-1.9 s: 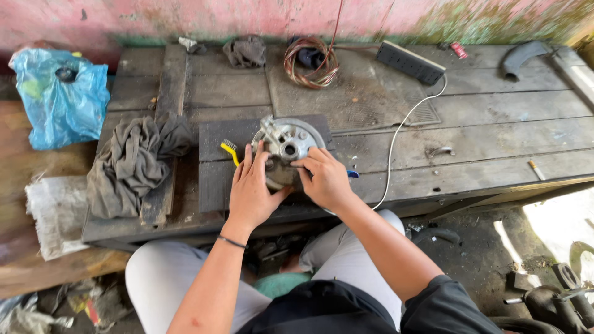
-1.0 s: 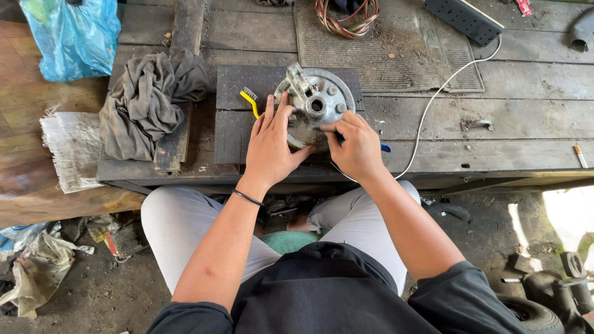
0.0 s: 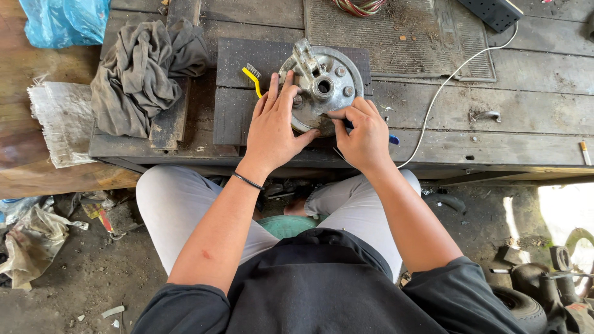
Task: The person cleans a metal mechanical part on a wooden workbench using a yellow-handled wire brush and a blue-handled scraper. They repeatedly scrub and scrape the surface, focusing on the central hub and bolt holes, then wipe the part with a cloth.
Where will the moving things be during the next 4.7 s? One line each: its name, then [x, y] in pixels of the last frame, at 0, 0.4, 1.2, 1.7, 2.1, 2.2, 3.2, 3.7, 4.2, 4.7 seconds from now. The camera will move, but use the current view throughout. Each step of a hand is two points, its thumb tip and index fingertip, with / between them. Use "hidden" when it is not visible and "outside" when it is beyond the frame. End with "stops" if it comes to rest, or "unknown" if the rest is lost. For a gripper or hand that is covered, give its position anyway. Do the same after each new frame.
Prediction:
blue-handled scraper: [366, 129] [367, 130] [360, 131] [360, 131] [361, 131] [363, 129] [362, 129] [366, 125] [365, 126] [367, 110]
right hand: [337, 118]/[332, 118] [343, 114]/[336, 113] [337, 119]/[329, 118] [333, 121]/[326, 120] [336, 121]/[330, 119] [337, 119]/[332, 117] [337, 118]/[332, 117] [340, 115]/[335, 116] [337, 119]/[331, 119] [348, 97]/[347, 81]

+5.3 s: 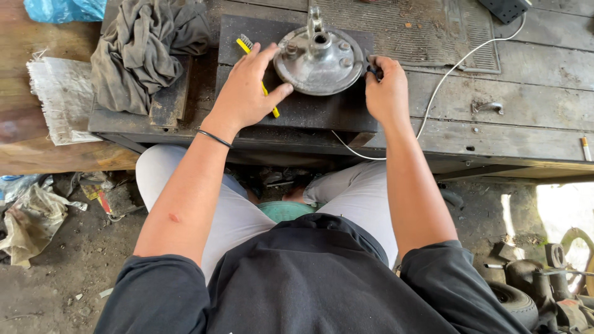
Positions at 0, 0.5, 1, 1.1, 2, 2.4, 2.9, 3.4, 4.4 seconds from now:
round metal brake plate: [319, 59] [318, 57] [317, 59] [317, 58] [318, 61] [316, 66] [314, 65] stops
yellow-handled wire brush: [258, 77] [246, 82] [259, 51] [275, 67] [275, 67] [290, 92] [275, 71] [304, 91] [299, 57]
blue-handled scraper: [375, 71] [367, 83] [355, 106] stops
left hand: [289, 88]/[278, 49] [263, 84]/[235, 63] [244, 54]/[253, 47] [260, 58]/[273, 56] [279, 45]/[273, 52] [296, 68]/[293, 74] [278, 47]/[273, 46] [305, 73]/[296, 81] [299, 42]/[292, 40]
right hand: [371, 74]/[370, 59] [357, 92]/[362, 52] [354, 108]/[359, 64] [344, 105]/[359, 62] [343, 72]/[335, 45] [339, 77]/[332, 49] [341, 77]/[332, 51] [337, 80]/[330, 52] [337, 79]/[328, 52]

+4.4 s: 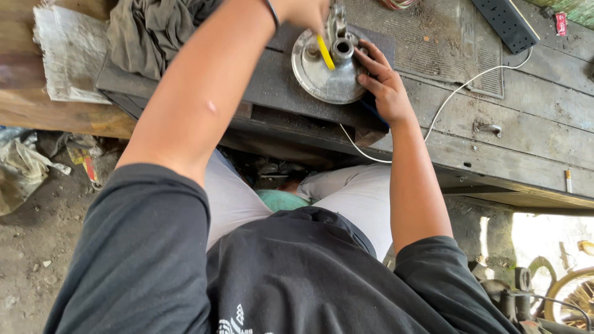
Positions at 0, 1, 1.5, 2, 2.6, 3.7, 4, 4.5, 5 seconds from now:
yellow-handled wire brush: [324, 50] [333, 84] [325, 75] [316, 72] [293, 49] [312, 67] [311, 83] [288, 39] [253, 20]
left hand: [321, 38]/[314, 35] [327, 64]/[320, 59] [322, 64]/[308, 63] [314, 63]/[302, 58] [294, 43]/[283, 41] [317, 68]/[301, 67] [308, 66]/[294, 64] [275, 47]/[276, 36] [316, 71]/[316, 45]
right hand: [359, 78]/[353, 50] [356, 81]/[350, 54] [356, 81]/[349, 54] [356, 81]/[349, 53] [356, 79]/[350, 53] [357, 77]/[352, 52] [356, 76]/[352, 52] [363, 80]/[363, 49] [373, 117]/[379, 100]

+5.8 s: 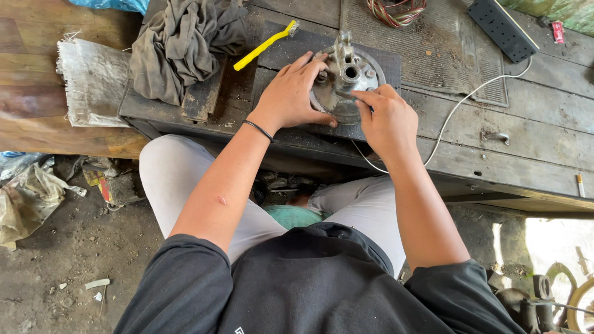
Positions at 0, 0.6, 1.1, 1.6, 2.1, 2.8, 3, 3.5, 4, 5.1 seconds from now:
right hand: [361, 102]/[353, 94] [362, 101]/[361, 95] [350, 101]/[351, 96] [347, 103]/[344, 102] [345, 107]/[344, 106] [345, 107]/[346, 107] [346, 107]/[345, 106] [344, 106]/[344, 105] [342, 106]/[341, 106] [352, 100]/[348, 95]

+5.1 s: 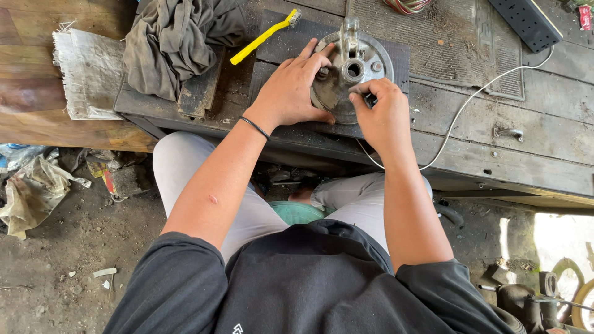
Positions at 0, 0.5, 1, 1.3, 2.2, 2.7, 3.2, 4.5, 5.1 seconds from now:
blue-handled scraper: [373, 102] [372, 98] [376, 112] stops

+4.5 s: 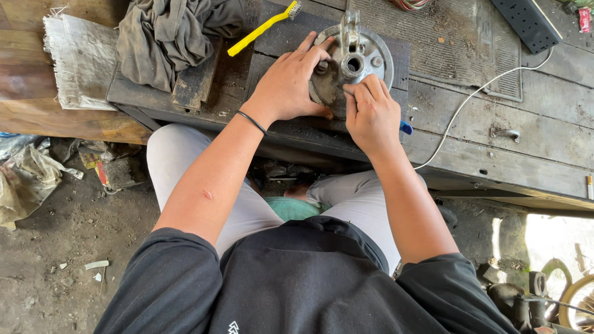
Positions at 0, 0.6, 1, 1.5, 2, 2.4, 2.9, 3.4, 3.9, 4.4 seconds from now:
left hand: [330, 119]/[327, 67] [330, 120]/[327, 67] [330, 119]/[327, 68] [331, 119]/[327, 66] [330, 119]/[327, 65] [319, 85]/[326, 66] [325, 91]/[325, 67] stops

